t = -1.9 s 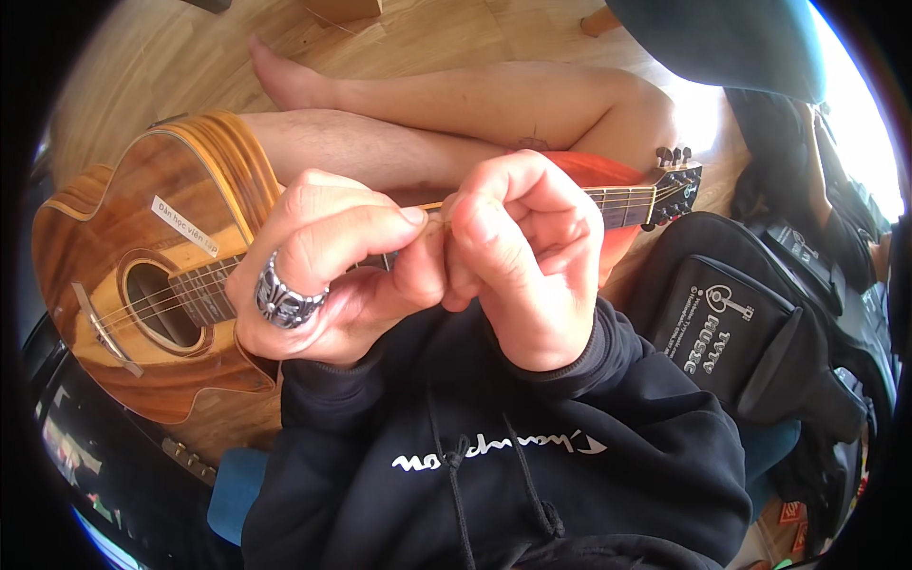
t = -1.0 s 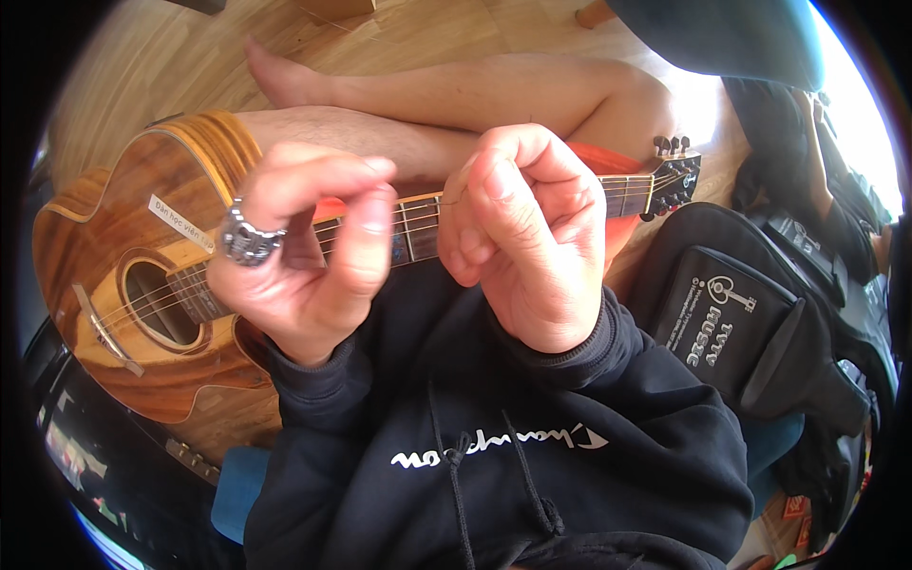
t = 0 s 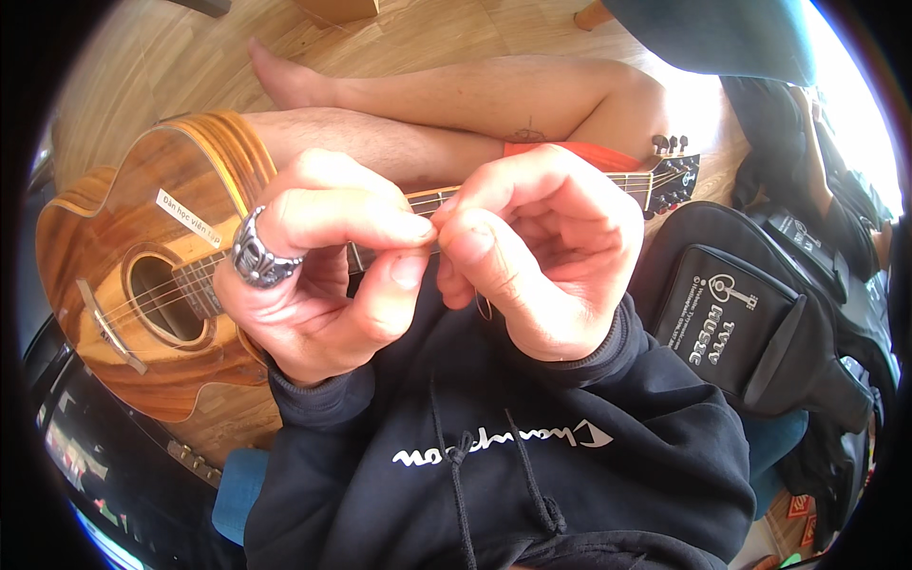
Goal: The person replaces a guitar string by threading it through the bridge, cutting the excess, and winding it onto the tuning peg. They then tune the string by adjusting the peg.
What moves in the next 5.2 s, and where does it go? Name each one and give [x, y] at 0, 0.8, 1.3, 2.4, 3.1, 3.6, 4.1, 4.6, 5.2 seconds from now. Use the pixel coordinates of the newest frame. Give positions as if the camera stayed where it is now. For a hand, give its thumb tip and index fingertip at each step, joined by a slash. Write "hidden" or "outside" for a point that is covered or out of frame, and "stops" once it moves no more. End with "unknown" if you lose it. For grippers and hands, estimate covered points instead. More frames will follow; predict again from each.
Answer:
thin bronze guitar string: [436, 245] [457, 239] [479, 276] [445, 244] [440, 256] [420, 254] [428, 231] [454, 265] [433, 262]
left hand: [422, 244]/[407, 230] [440, 259]/[416, 229] [444, 265]/[425, 248] [435, 263]/[411, 235] [415, 239]/[394, 231] [402, 266]/[383, 258] [420, 244]/[402, 216] [415, 183]/[409, 159] [392, 237]/[419, 215]
right hand: [453, 233]/[458, 220] [464, 249]/[473, 207] [461, 237]/[464, 210] [448, 245]/[448, 221] [436, 223]/[439, 211] [442, 240]/[435, 235] [436, 227]/[447, 204] [448, 195]/[459, 177] [457, 231]/[466, 230]

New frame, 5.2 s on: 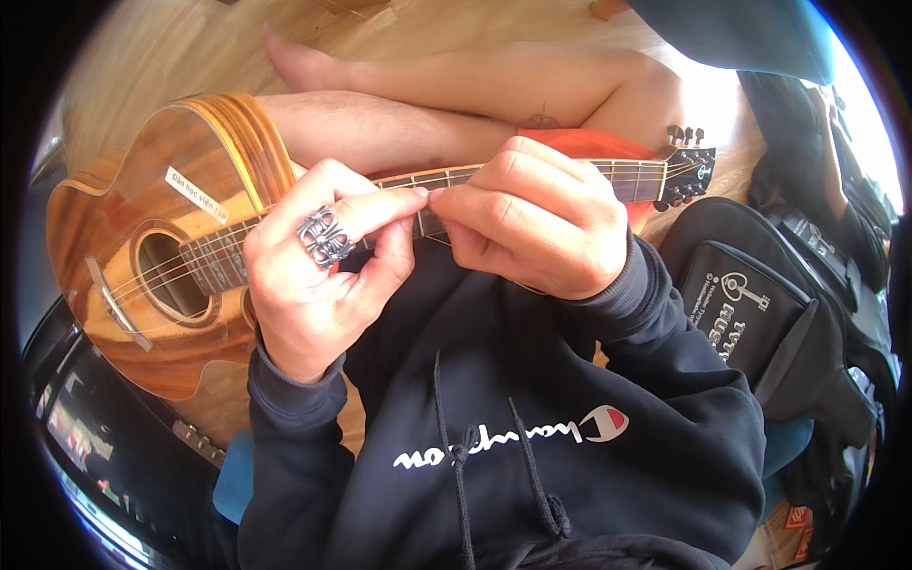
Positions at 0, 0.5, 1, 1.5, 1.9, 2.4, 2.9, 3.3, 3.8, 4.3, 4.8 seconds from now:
thin bronze guitar string: [436, 239] [434, 228] [448, 239] [434, 193] [436, 227] [441, 210] [451, 212] [447, 210] [441, 207] [461, 225] [439, 200]
left hand: [396, 214]/[421, 191] [394, 242]/[406, 215] [412, 191]/[403, 172] [418, 191]/[409, 172] [422, 241]/[421, 226] [440, 240]/[428, 208] [448, 219]/[409, 141] [442, 237]/[396, 144] [442, 229]/[381, 171] [439, 206]/[434, 188] [434, 228]/[441, 223]
right hand: [462, 210]/[470, 208] [472, 226]/[477, 223] [463, 193]/[460, 178] [454, 191]/[450, 172] [452, 220]/[456, 205] [463, 213]/[465, 195] [463, 178]/[452, 158] [451, 193]/[456, 177] [456, 198]/[457, 181] [473, 180]/[469, 173] [456, 193]/[466, 195]

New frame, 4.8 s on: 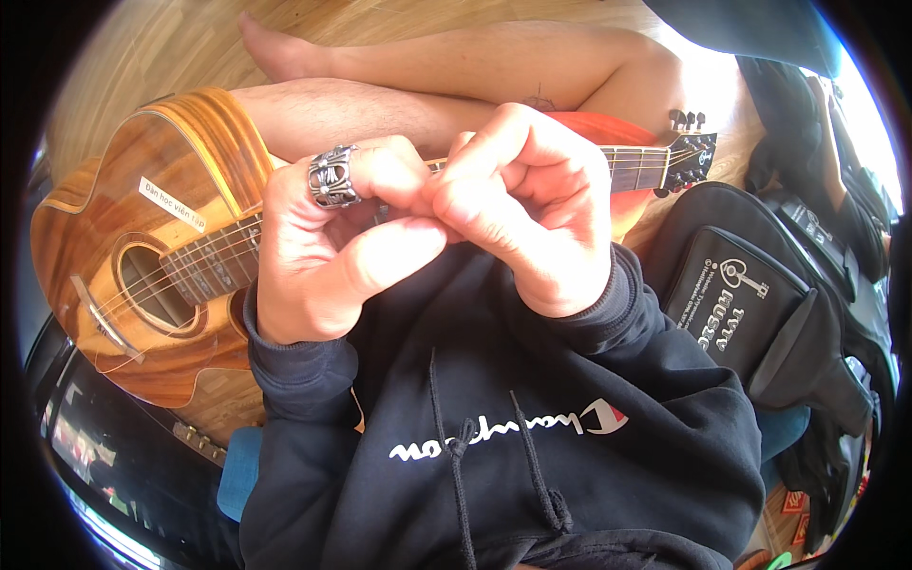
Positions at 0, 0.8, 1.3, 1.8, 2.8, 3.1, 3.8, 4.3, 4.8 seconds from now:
thin bronze guitar string: [430, 199] [410, 197] [424, 201] [442, 239] [457, 245] [457, 247] [453, 249] [450, 250] [457, 260]
left hand: [426, 230]/[434, 225] [393, 215]/[372, 197] [415, 187]/[391, 192] [408, 201]/[385, 187] [429, 188]/[399, 175] [425, 176]/[402, 168] [405, 209]/[383, 195] [405, 202]/[369, 198] [407, 168]/[382, 178]
right hand: [451, 193]/[461, 194] [426, 190]/[437, 179] [439, 178]/[446, 172] [445, 174]/[449, 170] [450, 164]/[443, 153] [444, 157]/[441, 151] [432, 191]/[435, 163] [428, 190]/[429, 166] [435, 172]/[437, 157]

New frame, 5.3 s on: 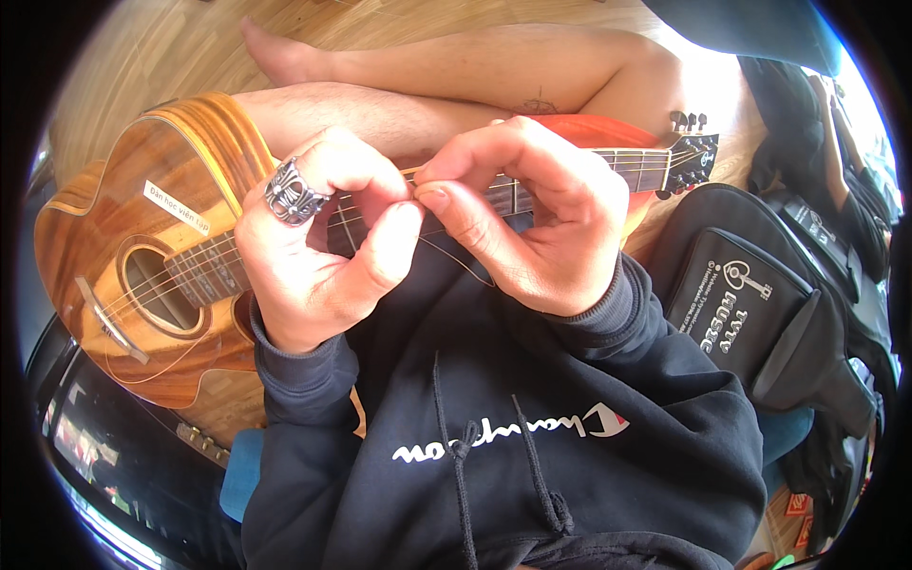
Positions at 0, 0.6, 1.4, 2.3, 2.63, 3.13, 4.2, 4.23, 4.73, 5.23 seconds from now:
thin bronze guitar string: [456, 259] [459, 261] [455, 258] [455, 270] [454, 273] [460, 272] [447, 145] [450, 135] [440, 117] [433, 99]
left hand: [409, 202]/[388, 199] [411, 191]/[387, 198] [415, 215]/[389, 200] [412, 203]/[393, 157] [436, 202]/[410, 174] [431, 172]/[405, 163] [433, 155]/[416, 155] [435, 148]/[419, 150] [443, 129]/[411, 131] [438, 101]/[406, 135]
right hand: [431, 191]/[437, 171] [438, 180]/[441, 168] [430, 213]/[440, 186] [449, 178]/[467, 161] [443, 188]/[452, 164] [444, 175]/[455, 160] [454, 150]/[457, 137] [460, 145]/[461, 133] [462, 120]/[459, 114] [459, 100]/[452, 91]

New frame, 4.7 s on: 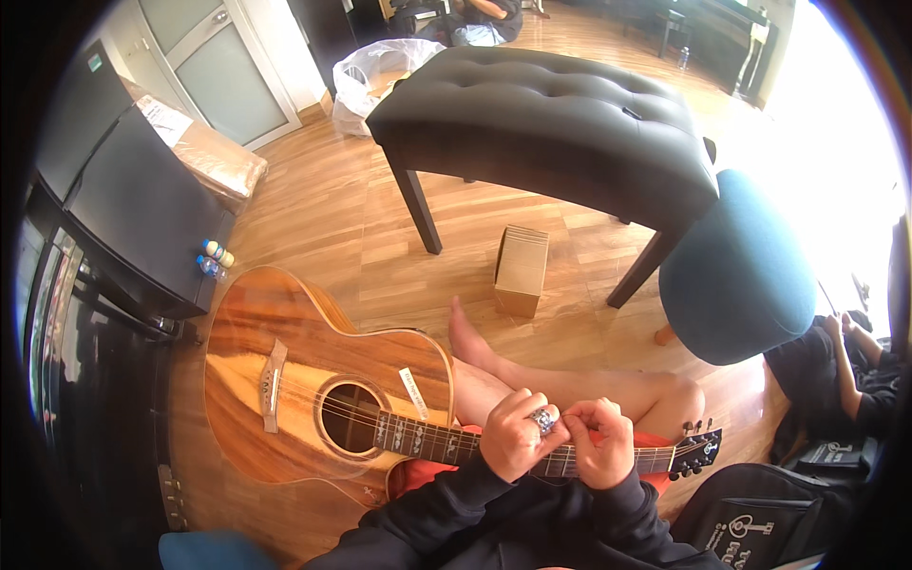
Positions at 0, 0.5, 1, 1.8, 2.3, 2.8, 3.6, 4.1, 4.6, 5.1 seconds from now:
thin bronze guitar string: [561, 418] [561, 409] [555, 415] [385, 439] [405, 414] [538, 419] [458, 434] [464, 474] [392, 411] [378, 398]
left hand: [561, 423]/[549, 420] [563, 410]/[546, 421] [555, 416]/[542, 420] [562, 471]/[552, 444] [508, 484]/[502, 455] [364, 414]/[388, 391] [280, 409]/[280, 385] [272, 408]/[268, 381] [246, 382]/[254, 369] [250, 371]/[256, 360]
right hand: [569, 421]/[569, 418] [571, 412]/[568, 407] [566, 415]/[563, 414] [650, 379]/[648, 365] [764, 368]/[763, 360] [786, 382]/[788, 371] [764, 375]/[765, 368] [740, 389]/[736, 386] [722, 472]/[721, 469] [628, 494]/[663, 488]

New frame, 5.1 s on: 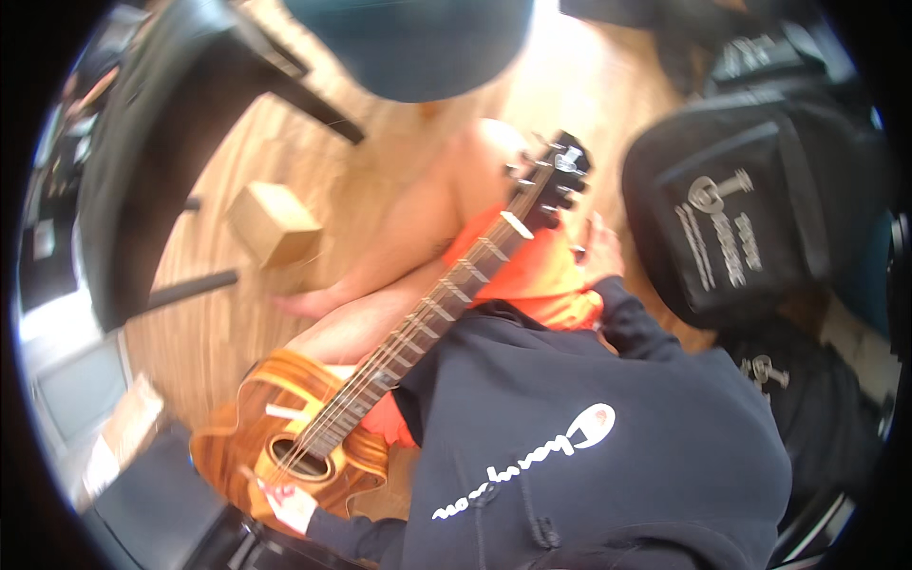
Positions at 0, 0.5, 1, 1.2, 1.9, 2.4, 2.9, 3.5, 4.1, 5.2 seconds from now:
thin bronze guitar string: [321, 403] [298, 414] [340, 399] [341, 435] [309, 478] [311, 487] hidden hidden hidden hidden
silver metal guitar capo: hidden hidden [526, 124] [215, 306] [240, 438] [264, 486] [310, 496] [258, 490] [241, 481] [242, 483]
left hand: [263, 492]/[258, 482] [275, 487]/[266, 476] [275, 489]/[267, 476] [281, 490]/[271, 479] [278, 484]/[273, 471] [279, 478]/[278, 467] [282, 476]/[277, 471] [274, 474]/[285, 471] [269, 470]/[274, 460] [271, 466]/[283, 461]
right hand: [569, 247]/[596, 213] [595, 242]/[619, 241] [533, 68]/[534, 108] [163, 270]/[206, 286] [222, 437]/[225, 432] [232, 474]/[271, 500] [319, 499]/[291, 484] [271, 494]/[272, 487] [256, 492]/[256, 483] [260, 492]/[252, 482]

